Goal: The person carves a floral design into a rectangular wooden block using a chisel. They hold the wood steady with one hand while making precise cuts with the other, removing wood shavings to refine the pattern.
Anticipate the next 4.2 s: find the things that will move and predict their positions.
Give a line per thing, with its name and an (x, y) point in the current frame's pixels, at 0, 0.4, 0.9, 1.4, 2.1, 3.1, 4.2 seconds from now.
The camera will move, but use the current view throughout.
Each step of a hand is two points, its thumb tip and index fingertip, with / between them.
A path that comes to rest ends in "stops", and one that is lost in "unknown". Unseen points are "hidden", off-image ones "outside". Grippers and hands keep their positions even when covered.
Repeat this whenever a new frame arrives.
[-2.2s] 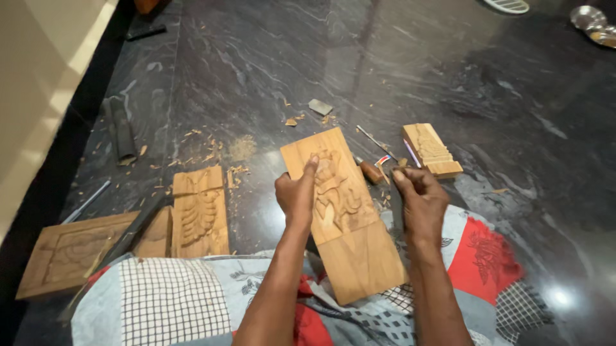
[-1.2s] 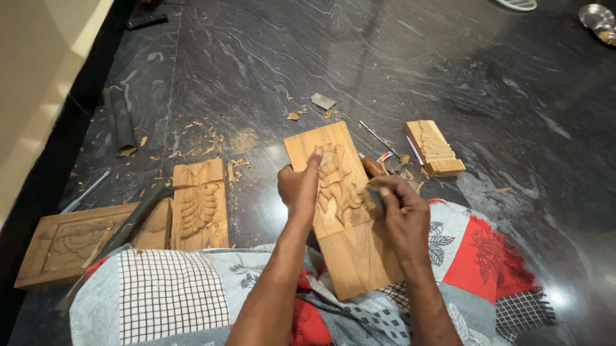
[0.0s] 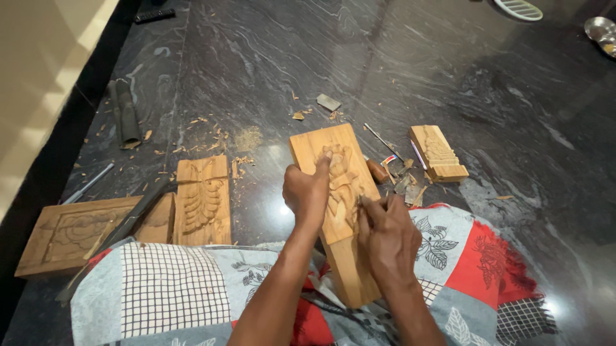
dark piece of sandpaper: (367, 202) (377, 199) (378, 196) (376, 194) (374, 193) (373, 206) (405, 208)
left hand: (329, 156)/(310, 172) (336, 153)/(315, 167) (342, 151)/(315, 165) (343, 152)/(317, 161) (342, 152)/(317, 164) (340, 153)/(317, 163) (328, 156)/(317, 168)
right hand: (361, 209)/(363, 200) (377, 203)/(379, 195) (376, 200)/(379, 194) (368, 201)/(372, 203) (373, 200)/(376, 200) (369, 201)/(373, 201) (427, 196)/(426, 192)

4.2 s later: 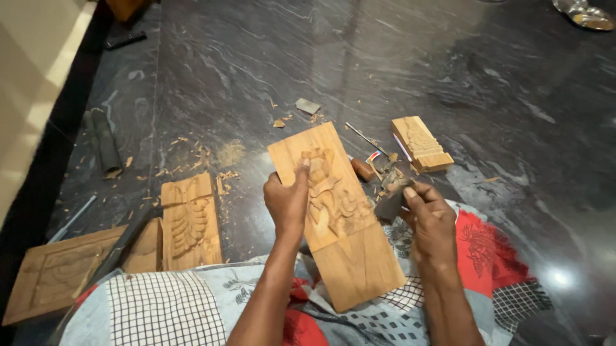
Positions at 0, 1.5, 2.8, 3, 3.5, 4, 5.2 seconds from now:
rectangular wooden block with flower carving: (336, 216) (315, 241) (301, 240) (301, 239) (301, 241) (301, 237) (301, 236)
dark piece of sandpaper: (391, 205) (376, 190) (333, 200) (332, 198) (327, 200) (323, 193) (318, 202)
left hand: (306, 162)/(298, 175) (266, 215)/(274, 203) (262, 222)/(262, 211) (261, 222)/(261, 211) (257, 222)/(255, 214) (263, 223)/(260, 219) (263, 225)/(258, 218)
right hand: (411, 190)/(410, 186) (364, 215)/(359, 208) (323, 212)/(335, 220) (320, 209)/(332, 221) (317, 216)/(336, 221) (315, 211)/(329, 212) (315, 212)/(325, 213)

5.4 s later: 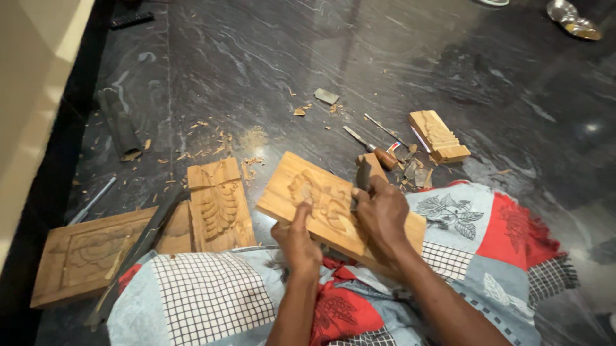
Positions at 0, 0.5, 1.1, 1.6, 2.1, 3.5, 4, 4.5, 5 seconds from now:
left hand: (308, 202)/(302, 200) (309, 203)/(303, 198) (308, 205)/(300, 199) (306, 205)/(299, 200) (307, 205)/(300, 201) (308, 207)/(298, 194) (316, 202)/(305, 193) (318, 199)/(308, 195) (321, 198)/(312, 194)
right hand: (358, 195)/(368, 199) (359, 195)/(366, 198) (360, 194)/(365, 195) (358, 193)/(365, 192) (359, 192)/(364, 190) (371, 196)/(374, 196) (366, 194)/(376, 202) stops

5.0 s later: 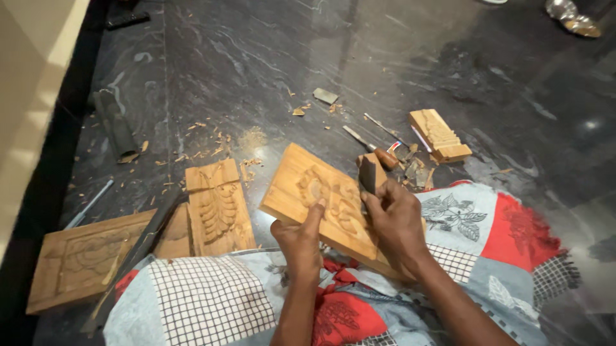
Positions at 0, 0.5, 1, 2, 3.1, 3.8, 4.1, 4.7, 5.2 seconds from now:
left hand: (319, 203)/(309, 198) (317, 204)/(307, 196) (318, 205)/(309, 198) (318, 204)/(309, 199) (308, 210)/(296, 198) (304, 212)/(289, 190) stops

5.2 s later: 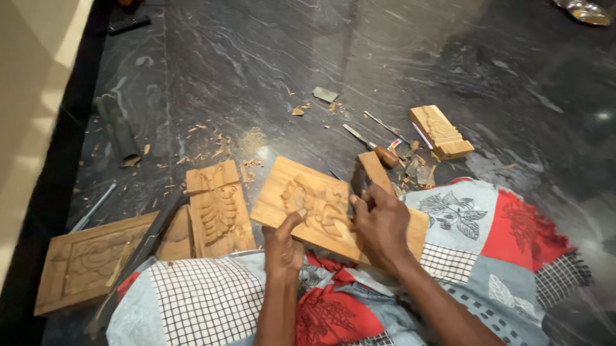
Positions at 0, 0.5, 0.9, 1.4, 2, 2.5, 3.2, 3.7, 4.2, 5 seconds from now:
rectangular wooden block with flower carving: (339, 214) (338, 216) (340, 216) (339, 217) (339, 218) (337, 217) (339, 217) (320, 200) (291, 180) (286, 188)
dark piece of sandpaper: (359, 183) (360, 181) (379, 157) (345, 183) (348, 154) (400, 147) (399, 155) (374, 163) (344, 185) (327, 184)
left hand: (303, 213)/(287, 195) (303, 214)/(288, 195) (301, 214)/(286, 193) (302, 214)/(285, 193) (302, 214)/(283, 192) (299, 216)/(284, 193) (301, 216)/(286, 192) (273, 169)/(275, 169) (305, 183)/(256, 169) (297, 191)/(259, 186)
right hand: (354, 197)/(364, 204) (358, 197)/(367, 207) (366, 176)/(371, 185) (355, 191)/(362, 193) (353, 164)/(364, 172) (389, 160)/(393, 166) (389, 169)/(388, 169) (367, 174)/(368, 174) (331, 188)/(334, 195) (318, 195)/(320, 201)

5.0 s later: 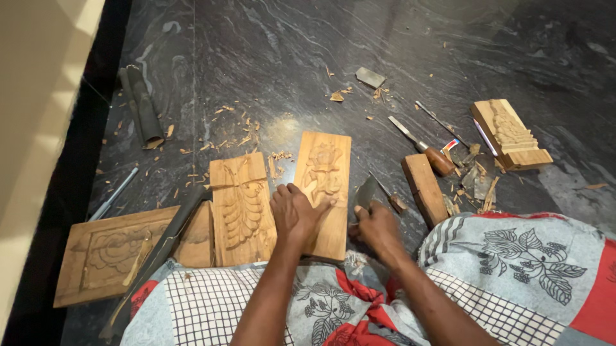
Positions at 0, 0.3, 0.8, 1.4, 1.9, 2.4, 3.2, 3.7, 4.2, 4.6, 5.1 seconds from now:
dark piece of sandpaper: (369, 194) (369, 191) (336, 172) (339, 180) (338, 179) (339, 181) (339, 172) (337, 171) (339, 168) (341, 180) (343, 180)
left hand: (335, 201)/(292, 190) (343, 213)/(286, 181) (353, 227)/(298, 187) (355, 229)/(299, 191) (354, 231)/(301, 193) (355, 233)/(301, 194) (352, 231)/(298, 192) (353, 231)/(298, 194) (355, 231)/(297, 194) (353, 234)/(300, 195) (351, 235)/(299, 194)
right hand: (358, 207)/(359, 212) (366, 204)/(369, 212) (339, 188)/(346, 188) (340, 185)/(348, 191) (342, 183)/(347, 191) (344, 181)/(348, 189) (341, 185)/(348, 192) stops

